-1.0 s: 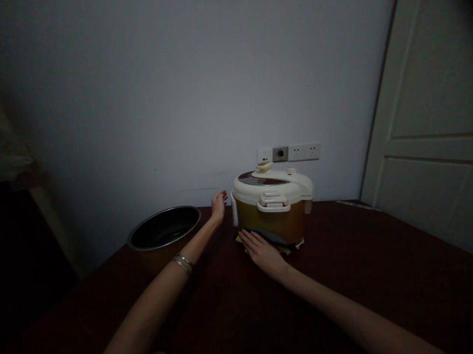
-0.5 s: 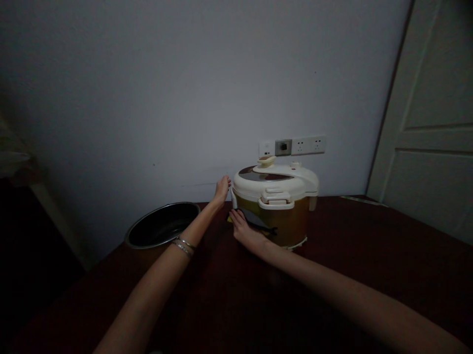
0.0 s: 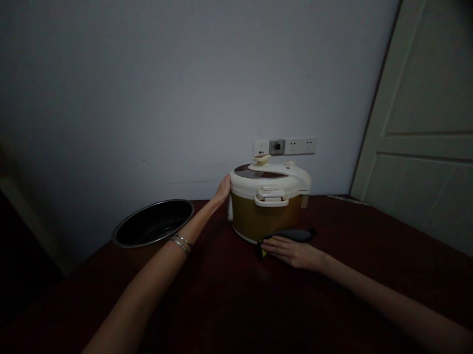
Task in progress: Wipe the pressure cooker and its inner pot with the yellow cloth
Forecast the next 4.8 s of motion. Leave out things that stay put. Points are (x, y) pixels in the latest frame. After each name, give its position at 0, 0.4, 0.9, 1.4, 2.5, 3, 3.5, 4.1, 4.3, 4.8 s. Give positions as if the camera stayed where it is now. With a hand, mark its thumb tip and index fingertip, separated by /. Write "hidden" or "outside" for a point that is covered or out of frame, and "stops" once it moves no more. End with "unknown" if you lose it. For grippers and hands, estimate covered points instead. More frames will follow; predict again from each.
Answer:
yellow and gray cloth: (287, 239) (257, 234) (308, 233) hidden (291, 213) (305, 184) (295, 211) (312, 208) (320, 192) (307, 184)
left hand: (230, 175)/(236, 178) (230, 168)/(234, 169) (235, 173)/(238, 169) (233, 173)/(239, 169) (233, 174)/(238, 170) (240, 165)/(238, 154) (274, 207)/(283, 184) (271, 203)/(280, 186) stops
right hand: (280, 256)/(263, 255) (246, 245)/(234, 244) (308, 244)/(293, 239) unknown

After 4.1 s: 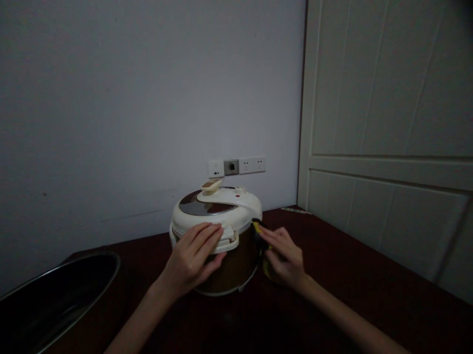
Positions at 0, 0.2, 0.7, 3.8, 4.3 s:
yellow and gray cloth: (262, 246) (270, 219) (255, 218) (218, 292) (288, 292)
left hand: (218, 250)/(225, 229) (219, 250)/(227, 230) (219, 251)/(226, 230) (137, 224)/(150, 224) (146, 226)/(159, 226)
right hand: (267, 243)/(261, 230) (270, 200)/(267, 198) (245, 221)/(236, 208) (202, 286)/(191, 278) (277, 319)/(252, 313)

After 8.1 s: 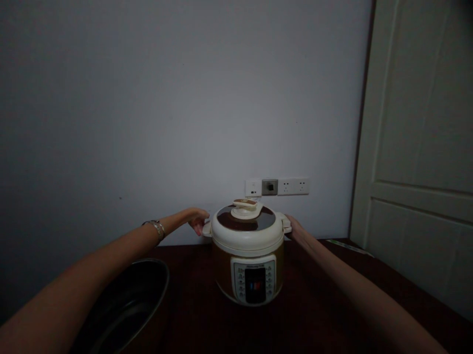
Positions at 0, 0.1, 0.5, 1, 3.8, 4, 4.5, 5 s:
gold and white pressure cooker: (248, 255) (248, 256) (249, 257) (247, 258) (248, 257) (251, 259) (252, 270) (252, 270)
left hand: (212, 225)/(208, 231) (212, 226)/(209, 231) (218, 229)/(213, 234) (211, 240)/(212, 232) unknown

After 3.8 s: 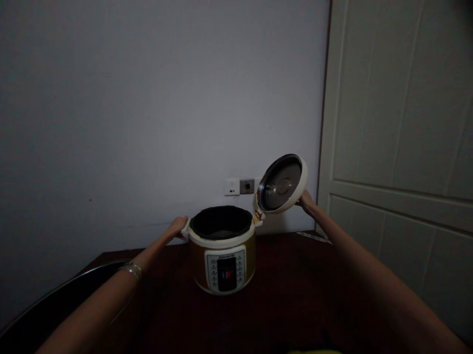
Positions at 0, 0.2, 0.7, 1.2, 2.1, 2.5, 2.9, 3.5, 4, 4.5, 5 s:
orange inner pot with black interior: (70, 313) (70, 313) (70, 313) (70, 313) (68, 353) outside outside outside outside stops
right hand: (294, 187)/(289, 188) (298, 217)/(291, 217) (308, 348)/(295, 341) (202, 348)/(196, 313) (121, 307)/(131, 293) (121, 316)/(128, 302) (202, 311)/(204, 289) (275, 326)/(264, 293) (283, 334)/(271, 298) (284, 340)/(271, 301) (283, 346)/(274, 307)

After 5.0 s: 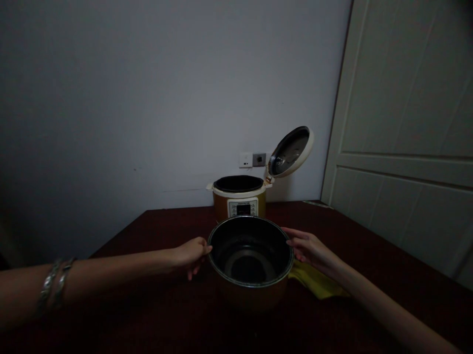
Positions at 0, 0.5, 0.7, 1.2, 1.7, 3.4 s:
orange inner pot with black interior: (250, 265) (250, 265) (250, 265) (250, 267) (256, 274) (256, 272)
yellow and gray cloth: (316, 280) (316, 276) (313, 272) (298, 217) (246, 259) (236, 260)
left hand: (216, 246)/(208, 254) (218, 221)/(208, 229) (223, 208)/(216, 216) (236, 217)/(232, 221) (238, 222)/(235, 228) (245, 217)/(237, 228)
right hand: (285, 243)/(280, 230) (311, 292)/(297, 266) (323, 284)/(304, 271) (319, 223)/(306, 211) (269, 287)/(251, 277) (243, 285)/(232, 286)

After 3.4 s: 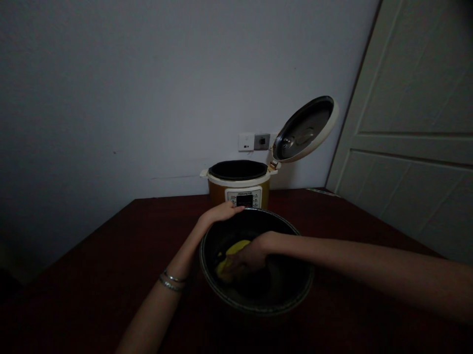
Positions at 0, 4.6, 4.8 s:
yellow and gray cloth: (234, 260) (270, 292) (270, 234)
right hand: (241, 286)/(229, 286) (244, 281)/(259, 294) (268, 258)/(279, 250)

